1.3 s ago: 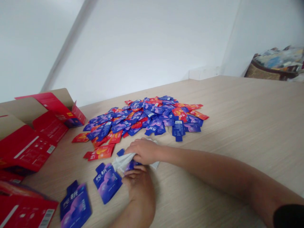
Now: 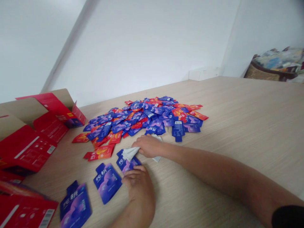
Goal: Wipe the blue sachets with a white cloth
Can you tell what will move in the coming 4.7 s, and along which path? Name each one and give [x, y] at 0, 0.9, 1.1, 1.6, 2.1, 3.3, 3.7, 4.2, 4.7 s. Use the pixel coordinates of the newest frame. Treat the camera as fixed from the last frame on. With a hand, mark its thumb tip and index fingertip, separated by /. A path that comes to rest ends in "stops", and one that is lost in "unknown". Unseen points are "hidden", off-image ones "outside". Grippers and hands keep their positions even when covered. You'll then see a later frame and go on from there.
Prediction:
white cloth: [131, 153] [130, 150] [120, 166] [130, 154] [123, 171] [124, 156] [124, 167] [121, 167] [130, 155]
blue sachet: [128, 163] [128, 163] [128, 167] [128, 164] [124, 159] [129, 164] [124, 158] [130, 167] [128, 165]
right hand: [139, 150]/[133, 149] [138, 148]/[133, 146] [131, 162]/[122, 161] [138, 152]/[133, 150] [132, 167]/[126, 166] [134, 154]/[127, 152] [134, 162]/[127, 161] [131, 162]/[123, 161] [138, 153]/[133, 151]

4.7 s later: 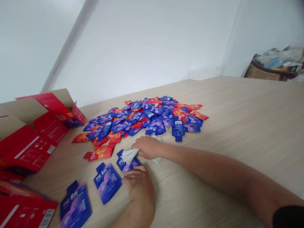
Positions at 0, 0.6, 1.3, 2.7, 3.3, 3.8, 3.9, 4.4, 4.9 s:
white cloth: [130, 155] [125, 167] [121, 173] [121, 151] [129, 147] [125, 163] [129, 157] [123, 170] [121, 166]
blue sachet: [128, 165] [124, 158] [123, 160] [128, 164] [128, 163] [131, 167] [127, 166] [122, 159] [129, 167]
right hand: [138, 152]/[133, 151] [134, 163]/[128, 161] [131, 169]/[126, 169] [131, 152]/[123, 147] [137, 147]/[131, 143] [135, 160]/[129, 159] [138, 154]/[133, 152] [132, 165]/[126, 165] [132, 162]/[123, 161]

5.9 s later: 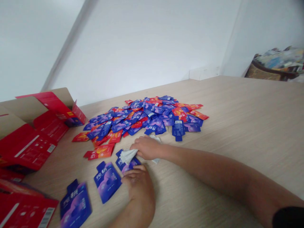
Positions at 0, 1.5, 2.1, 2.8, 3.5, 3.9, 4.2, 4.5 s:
white cloth: [129, 155] [120, 160] [129, 147] [131, 149] [129, 150] [124, 164] [130, 153] [130, 153]
right hand: [137, 153]/[132, 151] [131, 158]/[122, 155] [138, 146]/[132, 143] [139, 147]/[134, 144] [137, 149]/[132, 147] [134, 160]/[128, 158] [139, 150]/[133, 148] [139, 151]/[133, 148]

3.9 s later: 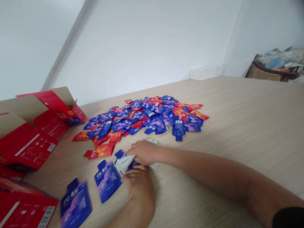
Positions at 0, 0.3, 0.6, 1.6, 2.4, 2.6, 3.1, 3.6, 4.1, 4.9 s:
white cloth: [124, 163] [130, 152] [130, 153] [122, 156] [127, 164] [128, 164] [113, 180] [121, 158] [126, 157] [126, 159]
blue sachet: [129, 166] [127, 163] [127, 163] [128, 165] [122, 160] [121, 160] [119, 157] [129, 165] [126, 166] [124, 167]
left hand: [137, 174]/[132, 169] [137, 174]/[133, 169] [137, 174]/[133, 168] [137, 174]/[133, 169] [136, 174]/[134, 172] [137, 174]/[134, 172] [138, 173]/[138, 172] [137, 174]/[132, 169] stops
right hand: [134, 159]/[128, 158] [139, 150]/[133, 147] [139, 150]/[133, 147] [133, 153]/[125, 153] [135, 160]/[132, 157] [135, 160]/[132, 157] [127, 168]/[116, 169] [132, 153]/[122, 153] [136, 153]/[129, 152] [136, 156]/[129, 153]

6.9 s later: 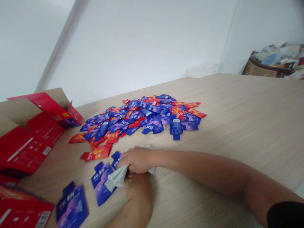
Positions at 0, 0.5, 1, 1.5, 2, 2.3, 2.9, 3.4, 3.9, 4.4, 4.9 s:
white cloth: [117, 177] [117, 177] [114, 180] [116, 179] [113, 171] [123, 161] [123, 160] [120, 166] [118, 173] [116, 168] [121, 153]
blue sachet: [117, 161] [117, 160] [116, 159] [117, 160] [124, 168] [123, 168] [122, 169] [126, 166] [117, 160] [126, 167] [125, 165]
right hand: [129, 166]/[119, 168] [130, 163]/[120, 166] [128, 169]/[118, 172] [128, 165]/[118, 167] [127, 164]/[117, 164] [133, 157]/[126, 156] [132, 155]/[126, 154] [131, 161]/[123, 159] [129, 166]/[120, 165] [129, 161]/[119, 161] [132, 151]/[123, 150]

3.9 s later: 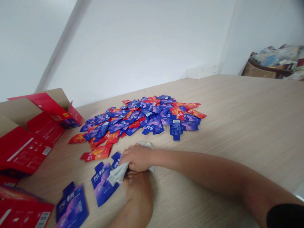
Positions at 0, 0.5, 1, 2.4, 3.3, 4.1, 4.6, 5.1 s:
white cloth: [118, 174] [116, 169] [121, 154] [150, 129] [142, 157] [154, 130] [146, 141] [143, 142]
blue sachet: [117, 160] [126, 168] [125, 166] [124, 164] [122, 164] stops
blue sachet: hidden hidden hidden hidden [146, 144] [144, 153] stops
left hand: [135, 176]/[132, 175] [135, 175]/[131, 175] [135, 175]/[130, 171] [135, 176]/[130, 171] [133, 175]/[130, 170] [133, 166]/[131, 163] unknown
right hand: [129, 166]/[121, 166] [129, 162]/[119, 161] [132, 152]/[124, 150] [153, 129]/[154, 128] [149, 155]/[146, 152] [153, 126]/[149, 121] [151, 143]/[148, 138] [150, 144]/[147, 139]

